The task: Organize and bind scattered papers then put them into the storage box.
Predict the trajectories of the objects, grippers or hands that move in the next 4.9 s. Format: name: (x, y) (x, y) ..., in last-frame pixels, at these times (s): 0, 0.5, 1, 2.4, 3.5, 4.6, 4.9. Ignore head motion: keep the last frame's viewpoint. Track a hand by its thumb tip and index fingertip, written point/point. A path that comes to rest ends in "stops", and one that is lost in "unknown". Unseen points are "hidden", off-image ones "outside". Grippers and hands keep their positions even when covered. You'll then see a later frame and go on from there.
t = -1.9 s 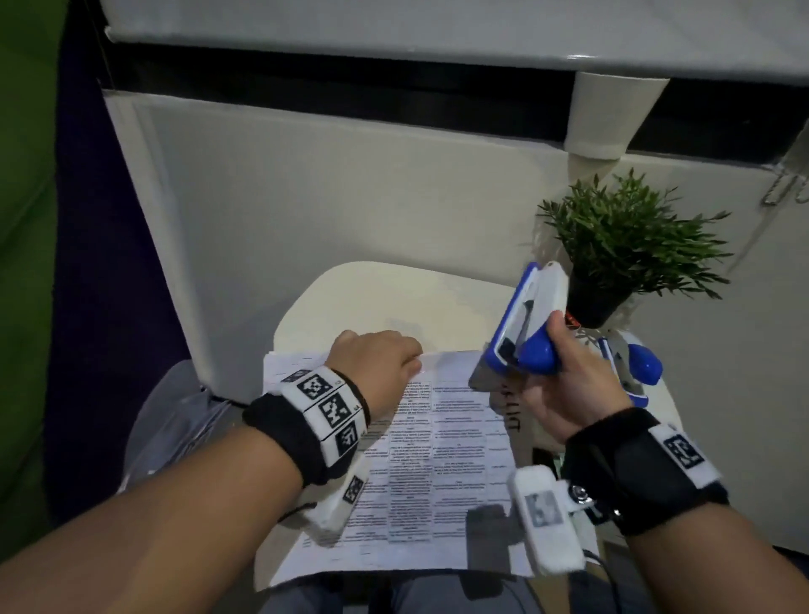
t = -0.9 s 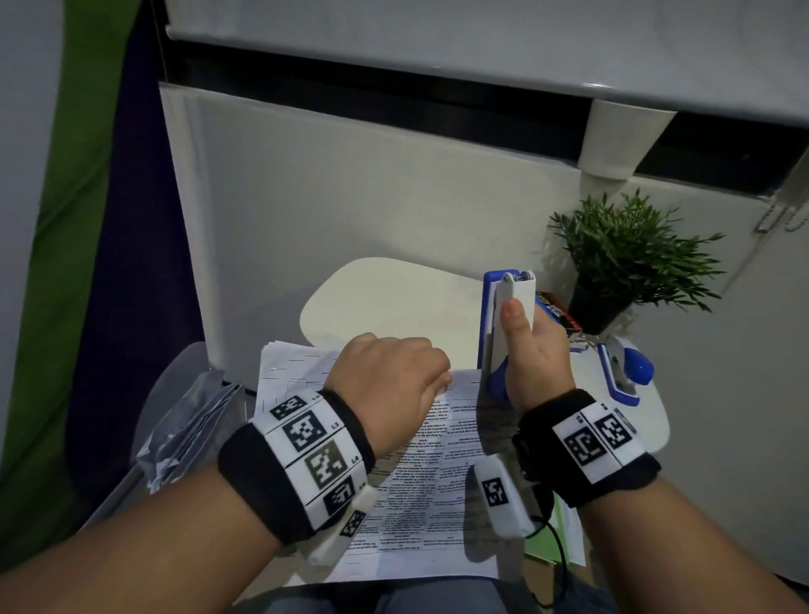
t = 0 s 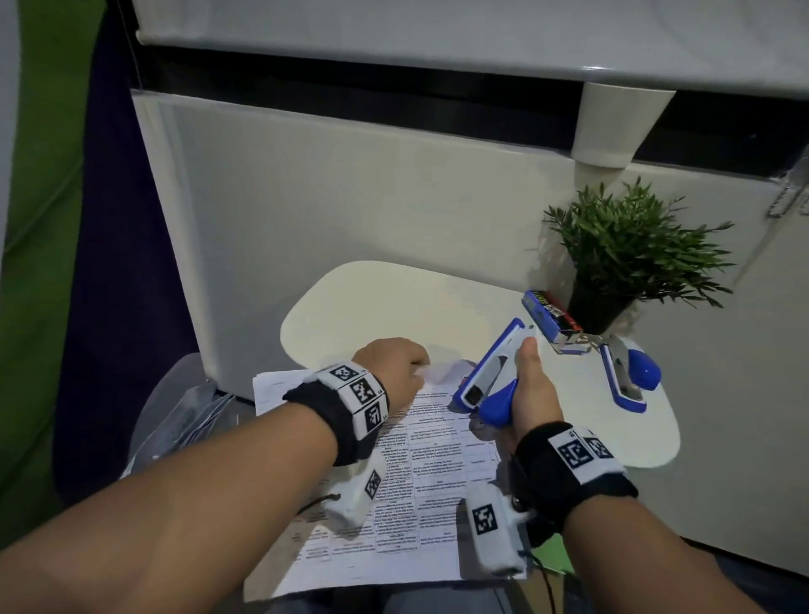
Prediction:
stack of printed papers: (392, 475) (369, 406) (395, 467) (389, 470) (404, 532) (399, 521) (399, 533)
blue and white stapler: (498, 373) (498, 381) (498, 380) (520, 318) (512, 379) (417, 340) (425, 345)
left hand: (418, 371)/(425, 366) (413, 420)/(416, 427) (411, 382)/(412, 386) (407, 377)/(403, 386) (387, 428)/(400, 435) (403, 391)/(409, 390) (416, 403)/(424, 402)
right hand: (522, 335)/(478, 362) (523, 337)/(480, 357) (526, 342)/(475, 366) (564, 277)/(522, 276) (558, 340)/(508, 360) (403, 302)/(419, 326) (415, 314)/(425, 338)

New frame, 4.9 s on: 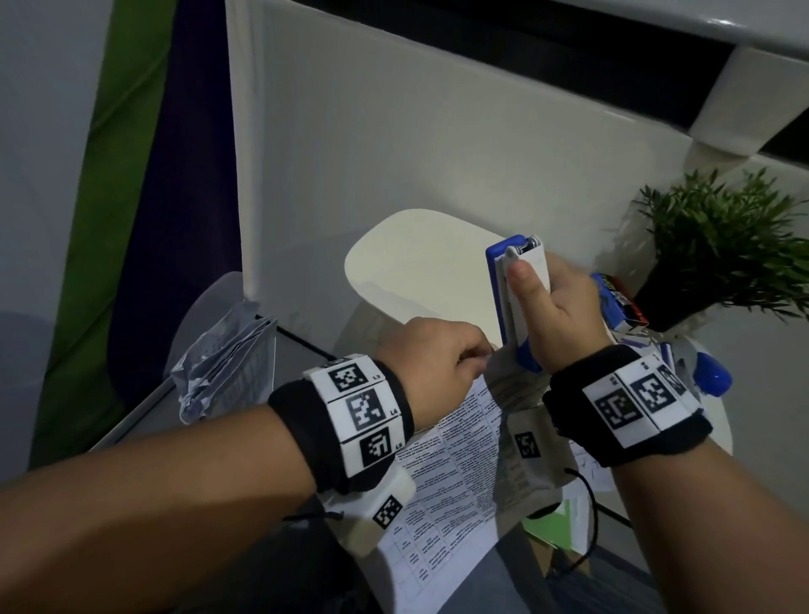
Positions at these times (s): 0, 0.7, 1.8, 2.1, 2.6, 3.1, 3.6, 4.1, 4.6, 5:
stack of printed papers: (449, 471) (459, 418) (432, 449) (422, 442) (422, 442) (419, 443) (443, 436) (450, 457) (441, 424) (415, 430)
blue and white stapler: (518, 297) (647, 283) (523, 319) (531, 319) (528, 317) (527, 318) (570, 336) (574, 341) (596, 285) (536, 275)
left hand: (487, 355)/(493, 356) (449, 325)/(456, 317) (460, 308)/(465, 314) (390, 278)/(396, 286) (248, 305)/(240, 286) (447, 318)/(429, 302) (464, 341)/(469, 330) (462, 373)/(479, 364) (463, 315)/(458, 324) (489, 317)/(485, 325)
right hand: (522, 262)/(514, 291) (726, 254)/(674, 239) (592, 270)/(523, 293) (578, 282)/(530, 290) (573, 287)/(533, 292) (574, 291)/(535, 293) (619, 309)/(581, 309) (622, 315)/(592, 310) (650, 242)/(599, 246) (557, 232)/(534, 253)

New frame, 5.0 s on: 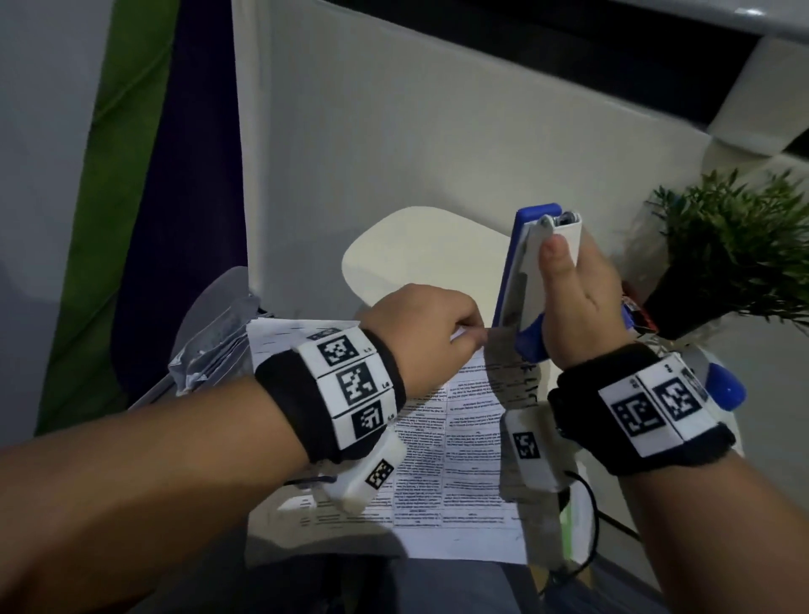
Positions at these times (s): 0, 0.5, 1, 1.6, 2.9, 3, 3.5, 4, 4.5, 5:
stack of printed papers: (404, 437) (399, 440) (406, 441) (406, 425) (416, 427) (416, 410) (425, 383) (425, 389) (429, 422) (434, 422)
blue and white stapler: (533, 279) (545, 285) (536, 293) (593, 288) (543, 331) (544, 333) (564, 345) (560, 342) (617, 385) (639, 394)
left hand: (485, 322)/(481, 329) (492, 328)/(486, 333) (504, 340)/(494, 342) (491, 327)/(483, 329) (460, 321)/(482, 318) (457, 337)/(482, 330) (435, 373)/(466, 350) (440, 365)/(460, 364) (449, 360)/(460, 370) (461, 327)/(463, 331)
right hand: (556, 233)/(533, 256) (577, 227)/(542, 256) (559, 233)/(534, 266) (658, 243)/(610, 257) (605, 299)/(560, 306) (605, 301)/(555, 308) (616, 317)/(572, 319) (601, 308)/(555, 312) (598, 342)/(619, 351) (650, 395)/(665, 384)

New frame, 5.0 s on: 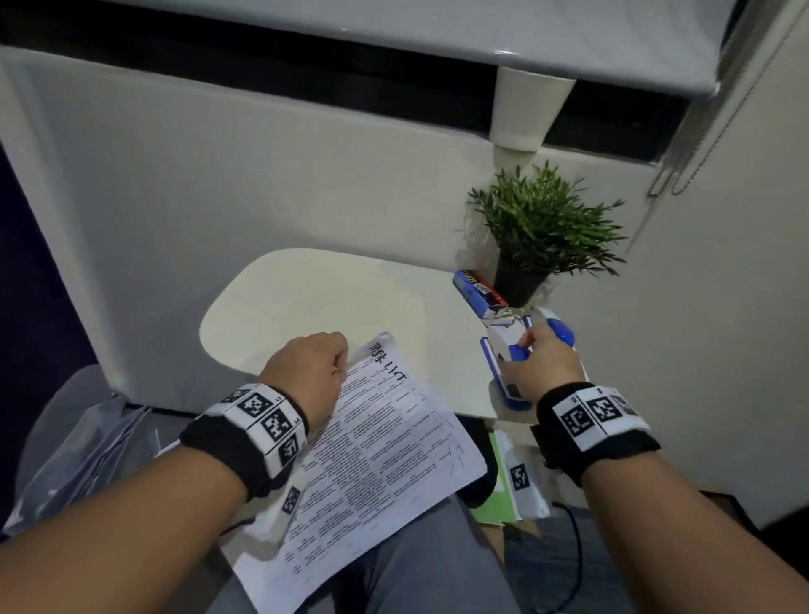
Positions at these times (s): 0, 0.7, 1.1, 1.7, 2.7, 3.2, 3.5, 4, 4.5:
stack of printed papers: (341, 462) (353, 457) (302, 418) outside (108, 447) (99, 459) (97, 456) (81, 439) (112, 455)
blue and white stapler: (506, 365) (535, 346) stops
left hand: (340, 362)/(342, 366) (342, 363)/(347, 343) (282, 370)/(244, 396) outside (55, 513)/(59, 478) (47, 544)/(43, 526) (61, 548)/(50, 538) (66, 463)/(42, 462) (84, 498)/(101, 451)
right hand: (512, 363)/(520, 350) (458, 346)/(478, 327) (332, 357)/(337, 354) (232, 369)/(255, 334) stops

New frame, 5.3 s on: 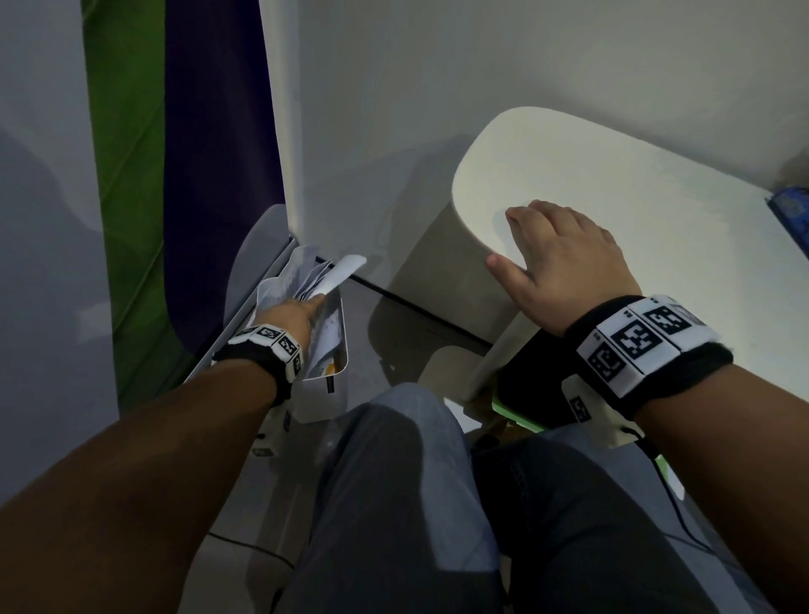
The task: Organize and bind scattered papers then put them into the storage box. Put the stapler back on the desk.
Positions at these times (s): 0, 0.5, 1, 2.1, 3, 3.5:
blue and red staple box: (793, 218) (793, 218) (793, 218) outside outside outside
left hand: (297, 323)/(315, 292) (308, 352)/(288, 316) (519, 224)/(498, 160) outside outside outside
right hand: (493, 253)/(513, 214) (491, 251)/(511, 216) (504, 272)/(513, 242) outside outside outside

